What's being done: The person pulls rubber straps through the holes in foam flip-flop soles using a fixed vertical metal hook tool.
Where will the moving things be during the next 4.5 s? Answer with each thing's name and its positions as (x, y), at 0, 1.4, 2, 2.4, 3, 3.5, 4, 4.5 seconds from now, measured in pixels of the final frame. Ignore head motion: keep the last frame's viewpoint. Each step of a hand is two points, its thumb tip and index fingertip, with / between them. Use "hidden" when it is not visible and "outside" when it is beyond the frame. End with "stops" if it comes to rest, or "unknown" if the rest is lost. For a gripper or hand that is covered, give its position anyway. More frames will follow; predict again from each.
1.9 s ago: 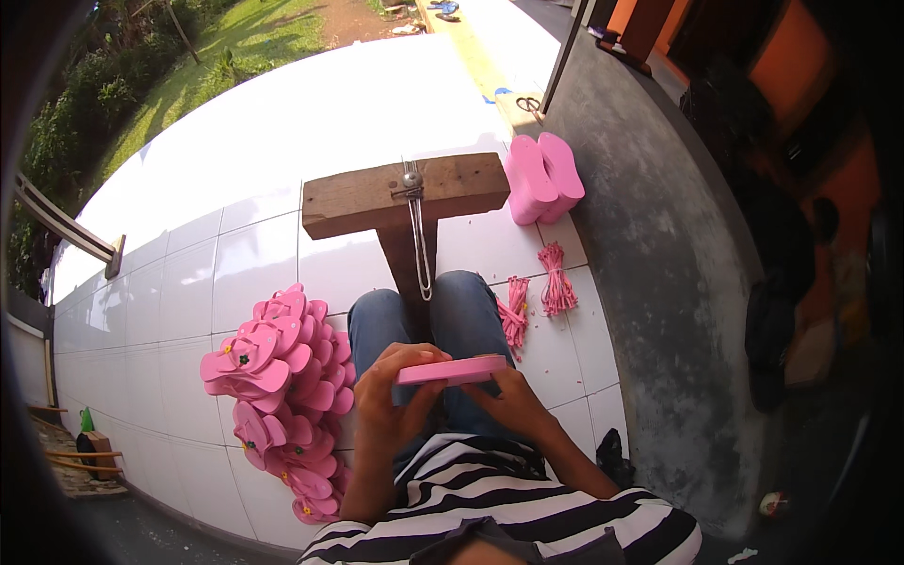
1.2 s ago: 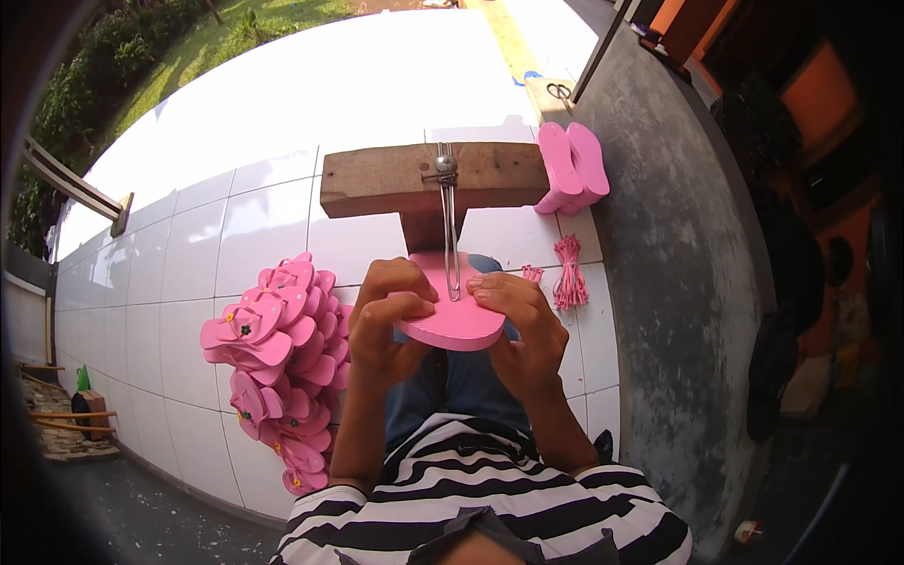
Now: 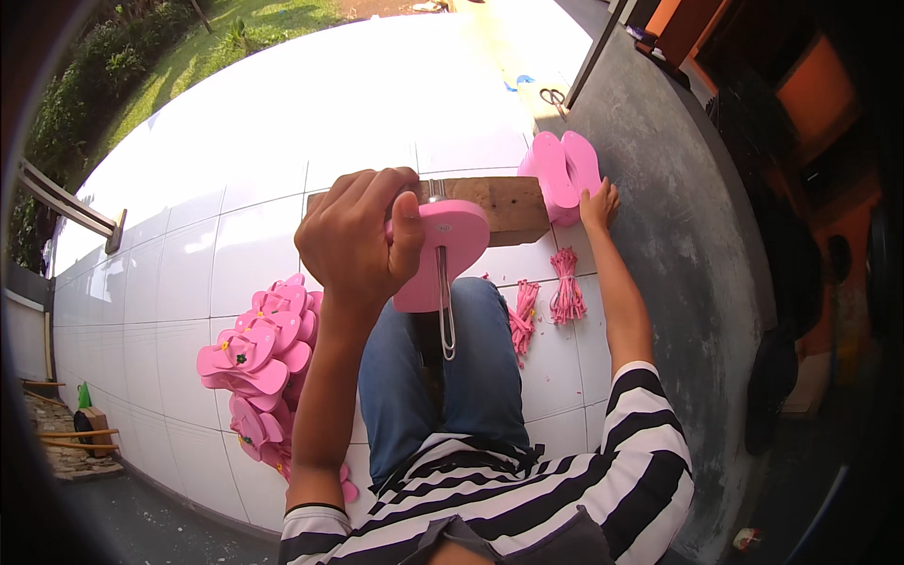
pink foam flip-flop sole: (439, 250) (381, 228) stops
pink foam flip-flop sole: (582, 164) (464, 380) (457, 368) (446, 351) (439, 258) (414, 237) (433, 237) (432, 254)
left hand: (409, 186)/(406, 191) (450, 403)/(442, 371) (434, 361)/(420, 350) (440, 366)/(414, 352) (433, 247)/(368, 197) (412, 299)/(388, 268) (406, 295)/(397, 267) (451, 353)/(443, 331)
right hand: (581, 189)/(603, 177) (451, 380)/(492, 335) (465, 358)/(494, 341) (465, 360)/(499, 337) (451, 269)/(508, 248) (464, 293)/(471, 275) (502, 331)/(507, 331) (530, 358)/(523, 365)

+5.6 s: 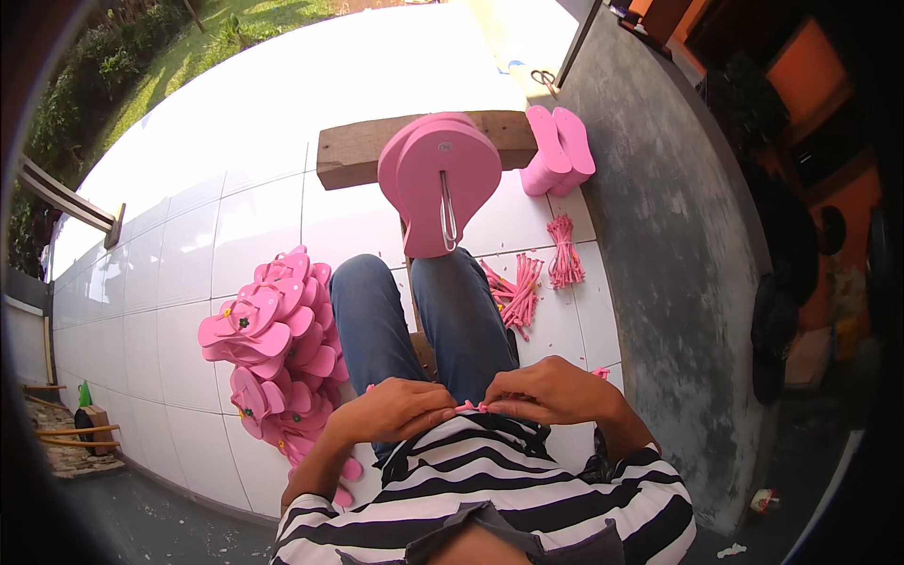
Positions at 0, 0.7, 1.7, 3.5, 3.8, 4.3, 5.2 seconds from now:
pink foam flip-flop sole: (444, 186) (444, 186) (447, 187) (451, 357) (453, 311) (523, 257) (478, 264)
pink rubber flip-flop strap: (477, 408) (514, 303) (490, 267) (473, 374) (456, 396) (478, 344) (516, 285)
pink rubber flip-flop strap: (460, 410) (431, 412) stops
left hand: (447, 411)/(444, 406) (424, 285)/(434, 267) (422, 164)/(429, 136) (452, 337)/(443, 318) (444, 322)/(435, 303) (422, 314)/(404, 292) (448, 264)/(430, 243)
right hand: (498, 404)/(497, 393) (532, 252)/(516, 245) (467, 255)/(467, 241) (482, 362)/(516, 333) (459, 353)/(452, 340) (527, 272)/(519, 246) (464, 273)/(484, 226)

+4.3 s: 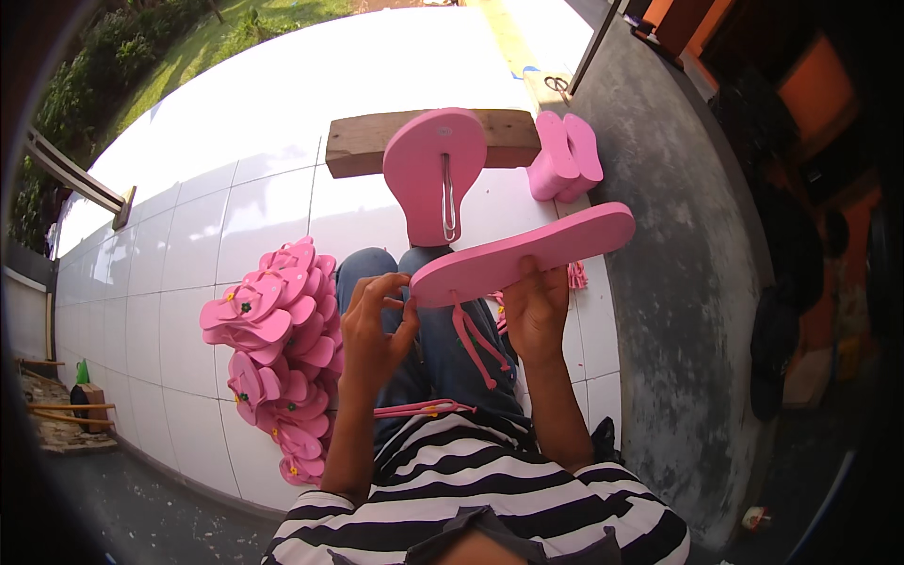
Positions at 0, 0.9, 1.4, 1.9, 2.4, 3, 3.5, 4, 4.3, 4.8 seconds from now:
pink foam flip-flop sole: (523, 256) (476, 256) (470, 164) (465, 175) (465, 175) (465, 175) (465, 175) (462, 170) (462, 173) (470, 185)
pink rubber flip-flop strap: (473, 339) (512, 279) (478, 301) (472, 275) (460, 267) (464, 297) (462, 278) (461, 280) (463, 243) (479, 264)
left hand: (420, 306)/(403, 284) (446, 256)/(429, 233) (439, 159)/(415, 169) (475, 291)/(469, 284) (410, 308)/(405, 296) (466, 310)/(465, 305) (409, 179)/(395, 156) (437, 153)/(437, 117) (445, 162)/(438, 134) (446, 185)/(430, 156)
right hand: (525, 269)/(519, 244) (462, 266)/(484, 221) (461, 183)/(531, 131) (475, 307)/(473, 294) (539, 325)/(536, 320) (467, 310)/(457, 283) (470, 249)/(476, 232) (455, 261)/(466, 249) (459, 254)/(467, 242) (459, 233)/(458, 218)

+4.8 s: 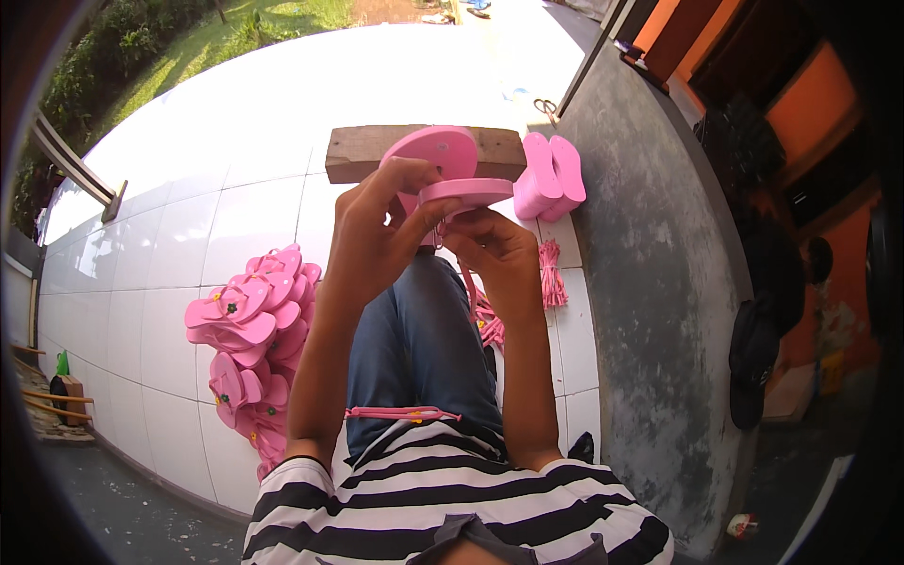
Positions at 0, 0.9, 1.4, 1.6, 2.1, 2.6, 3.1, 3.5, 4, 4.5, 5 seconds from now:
pink foam flip-flop sole: (459, 201) (453, 252) (449, 362) (440, 344) (407, 301) (414, 289) (421, 239) (420, 178) (417, 194) stops
pink rubber flip-flop strap: (465, 275) (443, 343) (450, 409) (439, 429) (430, 373) (423, 358) (415, 339) (415, 322) (414, 294) (479, 285) (441, 292)
left hand: (438, 199)/(425, 171) (446, 215)/(461, 205) (444, 322)/(444, 317) (433, 310)/(434, 300) (380, 283)/(381, 271) (437, 310)/(401, 283) (449, 256)/(406, 208) (438, 181)/(388, 133) (425, 358)/(434, 350) (462, 310)/(465, 302) (388, 289)/(386, 277)
right hand: (448, 244)/(447, 230) (443, 226)/(435, 203) (456, 340)/(482, 322) (425, 359)/(440, 350) (427, 351)/(435, 334) (454, 293)/(461, 277) (452, 275)/(465, 254) (443, 210)/(451, 211) (429, 374)/(430, 378) (498, 280)/(481, 272) (498, 279)/(482, 279)

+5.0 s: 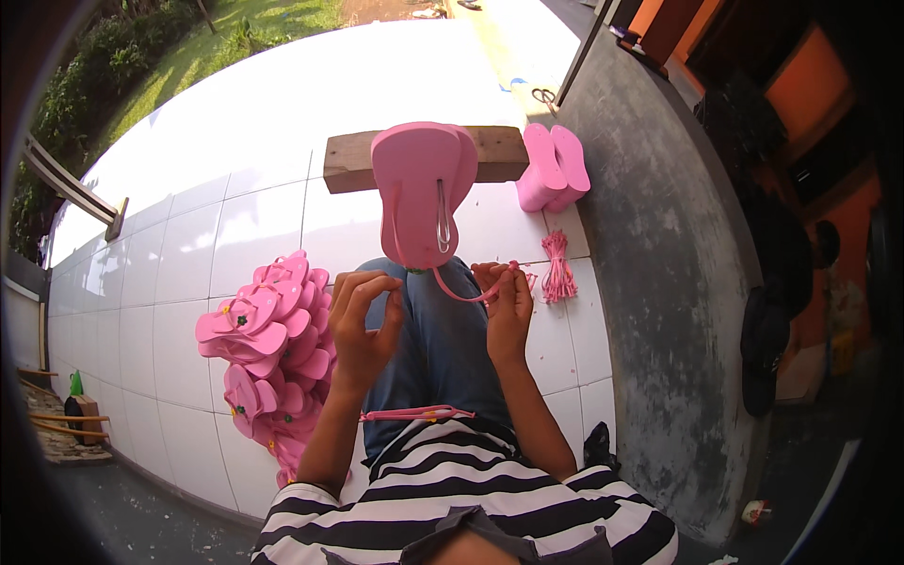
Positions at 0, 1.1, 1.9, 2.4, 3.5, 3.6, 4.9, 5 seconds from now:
pink foam flip-flop sole: (468, 162) (468, 162) (468, 162) (468, 162) (468, 162) (468, 162) (431, 188) (431, 189)
pink foam flip-flop sole: (418, 195) (423, 206) (430, 234) (462, 367) (569, 361) stops
pink rubber flip-flop strap: (449, 290) (417, 258) (434, 297) (454, 429) (563, 362) stops
pink rubber flip-flop strap: (417, 414) (417, 414) (417, 414) (417, 414) (424, 363) (415, 327) (478, 303) (470, 306)
left hand: (395, 292)/(393, 281) (426, 170)/(418, 148) (434, 193)/(414, 186) (463, 335)/(446, 323) (417, 379)/(414, 358) (406, 347)/(397, 324) (423, 129)/(418, 126) (434, 139)/(424, 135)
right hand: (506, 274)/(489, 275) (457, 226)/(454, 259) (463, 196)/(430, 182) (472, 373)/(484, 336) (566, 373)/(574, 383) (554, 347)/(559, 346) (464, 250)/(463, 235) (472, 245)/(471, 233)

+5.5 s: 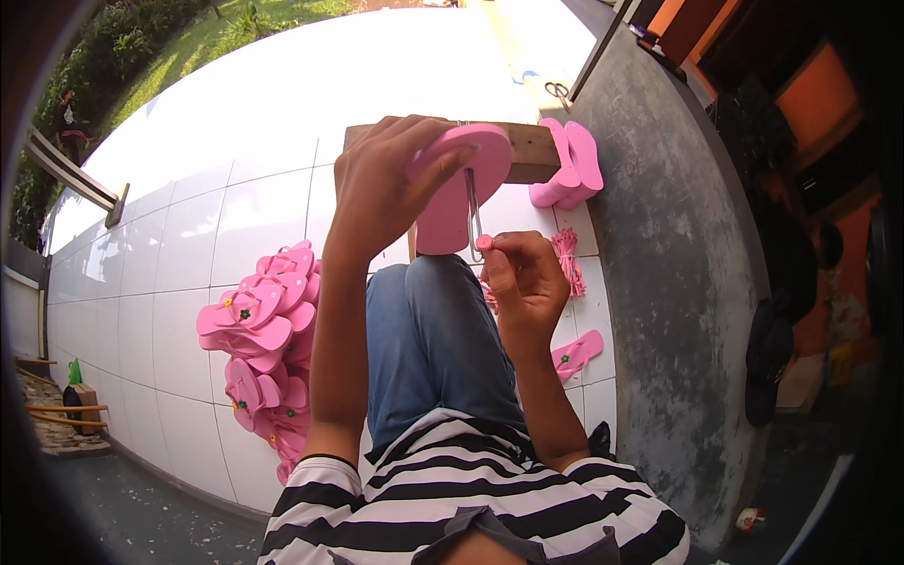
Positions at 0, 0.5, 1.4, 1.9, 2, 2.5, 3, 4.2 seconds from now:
pink foam flip-flop sole: (455, 184) (452, 188) (456, 227) (459, 263) (480, 311) (449, 358) (458, 340) (512, 251)
pink rubber flip-flop strap: (489, 282) (502, 287) (506, 279) (487, 326) (499, 372) (480, 393) (412, 420) (493, 301)
left hand: (467, 154)/(451, 136) (464, 157)/(454, 136) (472, 222)/(467, 206) (475, 252)/(464, 230) (492, 324)/(476, 303) (472, 337)/(464, 314) (452, 373)/(427, 342) (474, 256)/(465, 230)
right hand: (488, 257)/(492, 243) (478, 270)/(486, 259) (509, 218)/(516, 178) (473, 260)/(452, 212) (485, 352)/(463, 284) (470, 356)/(486, 332) (499, 326)/(452, 327) (484, 269)/(515, 215)

